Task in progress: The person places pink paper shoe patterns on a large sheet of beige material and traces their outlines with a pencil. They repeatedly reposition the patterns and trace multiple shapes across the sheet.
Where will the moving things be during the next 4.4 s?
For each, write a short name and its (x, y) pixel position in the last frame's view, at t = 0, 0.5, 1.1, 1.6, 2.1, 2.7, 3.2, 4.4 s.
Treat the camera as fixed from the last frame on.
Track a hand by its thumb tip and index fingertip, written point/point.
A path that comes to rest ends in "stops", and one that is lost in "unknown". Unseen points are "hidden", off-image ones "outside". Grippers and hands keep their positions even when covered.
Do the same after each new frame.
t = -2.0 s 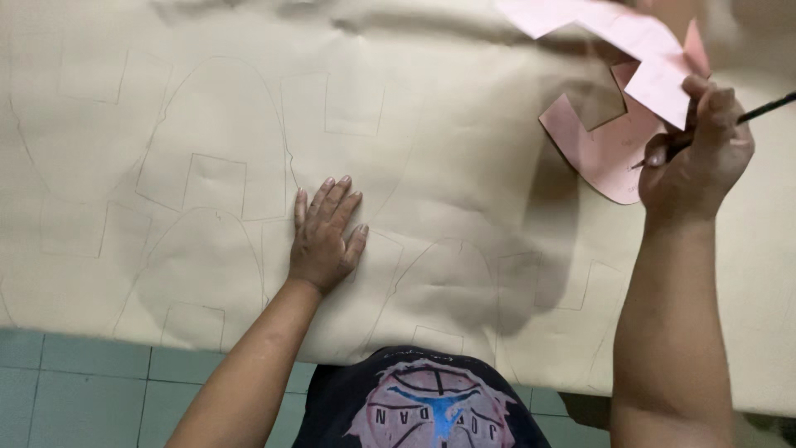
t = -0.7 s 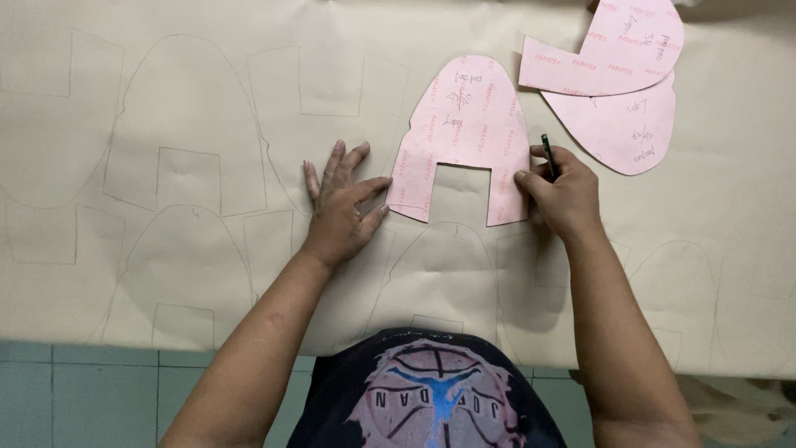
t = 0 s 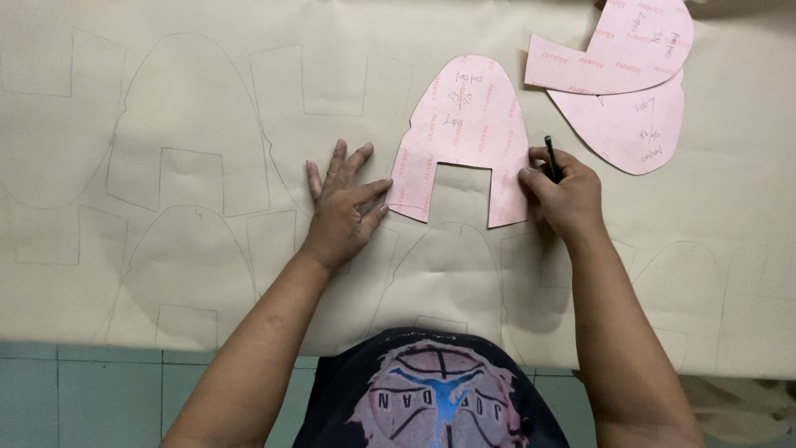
pink paper shoe pattern: (465, 128) (466, 129) (463, 129) (464, 129) (463, 130) (463, 129) (466, 129) (477, 115)
dark green pencil: (552, 159) (553, 161) (550, 161) (551, 161) (549, 163) (548, 161) (542, 163) (401, 135)
left hand: (387, 208)/(392, 188) (387, 211)/(392, 190) (387, 213)/(390, 192) (387, 211)/(391, 191) (385, 214)/(390, 192) (384, 213)/(389, 191) (382, 212)/(410, 200) (506, 212)/(499, 166)
right hand: (524, 173)/(533, 158) (523, 180)/(530, 161) (521, 177)/(531, 156) (522, 180)/(532, 159) (520, 182)/(531, 160) (520, 182)/(532, 160) (520, 183)/(532, 157) (387, 152)/(409, 154)

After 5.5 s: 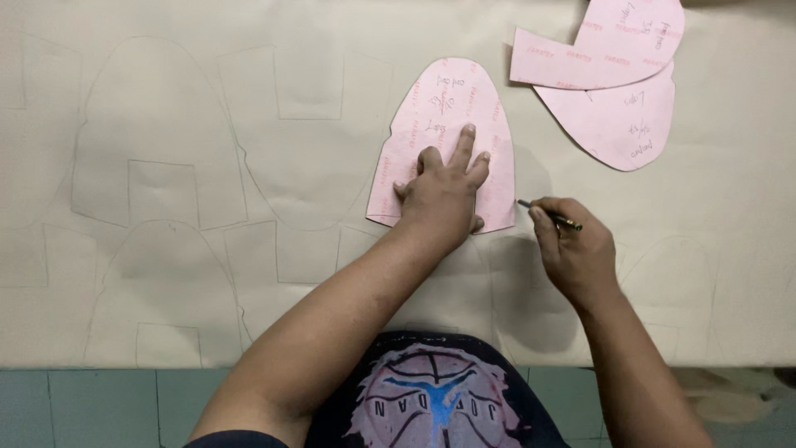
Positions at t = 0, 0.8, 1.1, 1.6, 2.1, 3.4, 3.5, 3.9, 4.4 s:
pink paper shoe pattern: (445, 131) (448, 130) (449, 129) (454, 126) (457, 124) (448, 129) (449, 128) (450, 133) (546, 178)
pair of stacked pink shoe patterns: (612, 72) (612, 72) (612, 72) (612, 72) (612, 72) (599, 54) (602, 51) outside outside
dark green pencil: (551, 215) (508, 254) (504, 246) (485, 181) (455, 241) (662, 55) (663, 54) (625, 5) (658, 135)
left hand: (477, 232)/(488, 158) (439, 189)/(465, 146) (426, 186)/(437, 152) (409, 162)/(435, 148) (407, 157)/(435, 146) (418, 205)/(400, 161) (419, 204)/(402, 159) (413, 202)/(385, 139) (412, 192)/(428, 183)
right hand: (535, 212)/(540, 207) (490, 249)/(495, 243) (485, 239)/(492, 234) (467, 175)/(474, 169) (440, 241)/(440, 231) (601, 83)/(677, 61) (610, 72)/(655, 67) outside (646, 133)/(578, 167)

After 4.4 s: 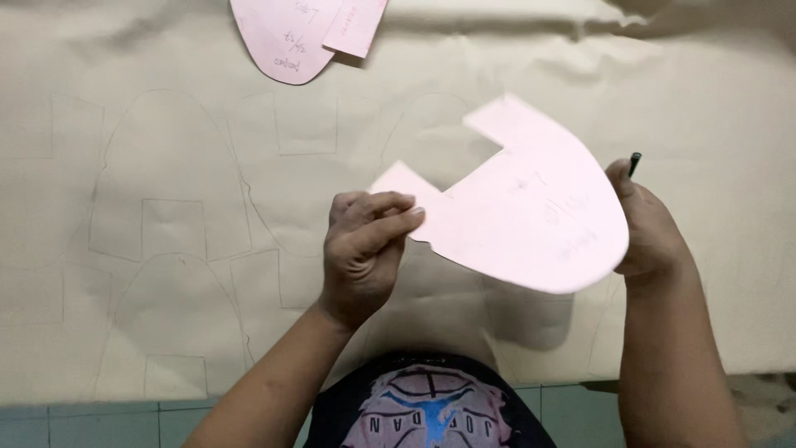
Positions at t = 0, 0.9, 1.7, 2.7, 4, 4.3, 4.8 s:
pink paper shoe pattern: (529, 212) (544, 188) (564, 188) (564, 189) (565, 189) (564, 188) (555, 180)
dark green pencil: (632, 168) (621, 184) (624, 185) (621, 186) (620, 187) (617, 185) (595, 171)
left hand: (403, 229)/(417, 221) (497, 208)/(476, 155) (515, 212)/(501, 158) (518, 212)/(500, 158) (517, 211)/(500, 159) (516, 212)/(516, 174) (561, 236)/(551, 211)
right hand: (620, 166)/(561, 198) (579, 197)/(601, 195) (594, 203)/(620, 201) (593, 205)/(619, 205) (589, 206)/(618, 206) (587, 206)/(619, 202) (577, 189)/(570, 187)

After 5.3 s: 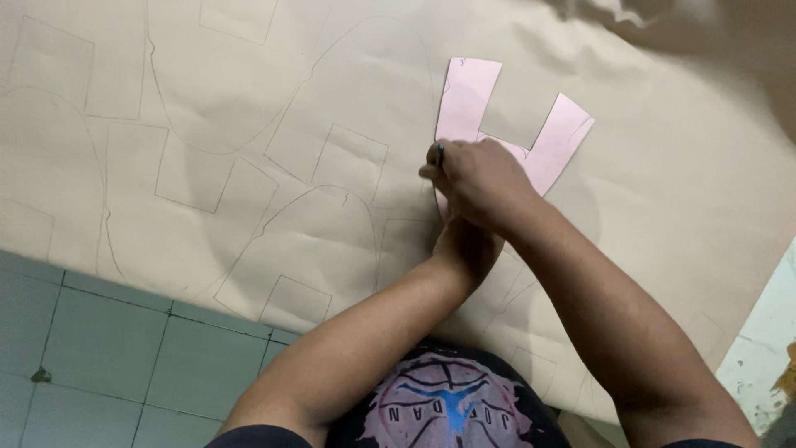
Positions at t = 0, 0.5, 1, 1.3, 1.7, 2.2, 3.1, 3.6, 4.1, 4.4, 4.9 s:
pink paper shoe pattern: (498, 156) (500, 174) (500, 174) (501, 174) (502, 176) (502, 176) (508, 177) (500, 177) stops
dark green pencil: (439, 156) (463, 50) (480, 24) (515, 32) (548, 64) (574, 137) (654, 111) (591, 208) (498, 260) (461, 201) (605, 128)
left hand: (484, 225)/(491, 192) (471, 148)/(460, 111) (460, 164)/(471, 110) (463, 170)/(467, 108) (469, 217)/(471, 121) (470, 212)/(476, 125) (462, 189)/(522, 155) (468, 205)/(501, 145) (465, 193)/(470, 140) (452, 143)/(462, 136) (443, 135)/(462, 110)
right hand: (425, 168)/(443, 169) (442, 53)/(458, 55) (459, 25)/(473, 32) (495, 30)/(504, 38) (525, 54)/(531, 60) (557, 135)/(564, 144) (636, 102)/(637, 111) (572, 198)/(580, 199) (478, 253)/(490, 248) (437, 199)/(451, 192) (592, 125)/(611, 114)

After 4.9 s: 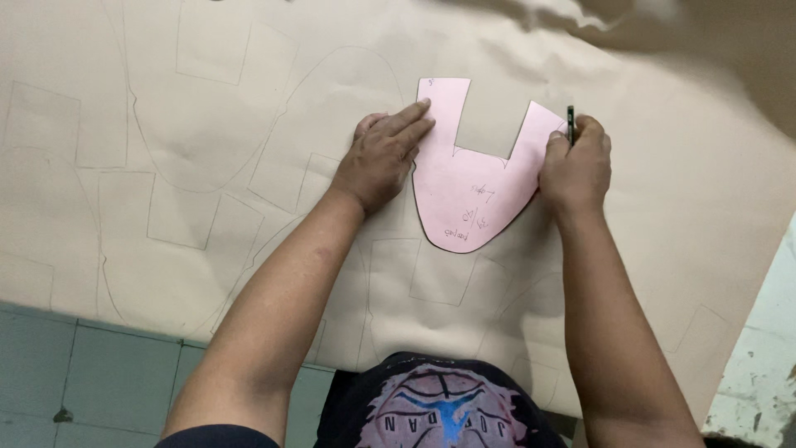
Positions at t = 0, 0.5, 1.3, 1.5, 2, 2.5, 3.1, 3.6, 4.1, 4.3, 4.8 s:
pink paper shoe pattern: (475, 184) (627, 118) (583, 197) (585, 198) (589, 199) (591, 201) (586, 197) stops
dark green pencil: (571, 126) (717, 259) (648, 267) (647, 267) (648, 266) (642, 277) (632, 274) (638, 271) (633, 270) stops
left hand: (416, 150)/(431, 124) (409, 142)/(419, 114) (493, 258)/(505, 224) (495, 255)/(507, 224) (499, 258)/(510, 226) (501, 258)/(508, 227) (497, 253)/(507, 222) stops
right hand: (558, 124)/(576, 112) (766, 212)/(748, 210) (615, 267)/(627, 258) (619, 268)/(629, 262) (621, 267)/(631, 262) (612, 287)/(634, 252) (607, 280)/(626, 244) (619, 282)/(625, 244) (614, 282)/(623, 242) (613, 281)/(623, 242) (604, 281)/(623, 244)

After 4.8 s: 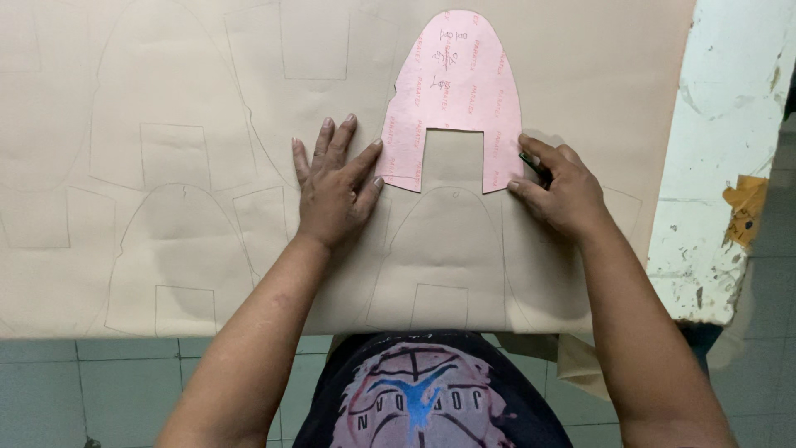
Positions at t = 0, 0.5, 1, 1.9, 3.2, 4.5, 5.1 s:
dark green pencil: (534, 165) (535, 166) (532, 166) (394, 135) (555, 68) (522, 188) (462, 128)
left hand: (380, 181)/(379, 146) (380, 179)/(378, 143) (379, 181)/(389, 143) (503, 190)/(467, 127) (502, 191)/(467, 128) (421, 163)/(434, 121) (408, 152)/(424, 104)
right hand: (511, 187)/(525, 141) (509, 185)/(522, 139) (513, 183)/(522, 141) (383, 147)/(387, 145) (538, 67)/(540, 74) (507, 184)/(513, 180) (445, 127)/(451, 122)

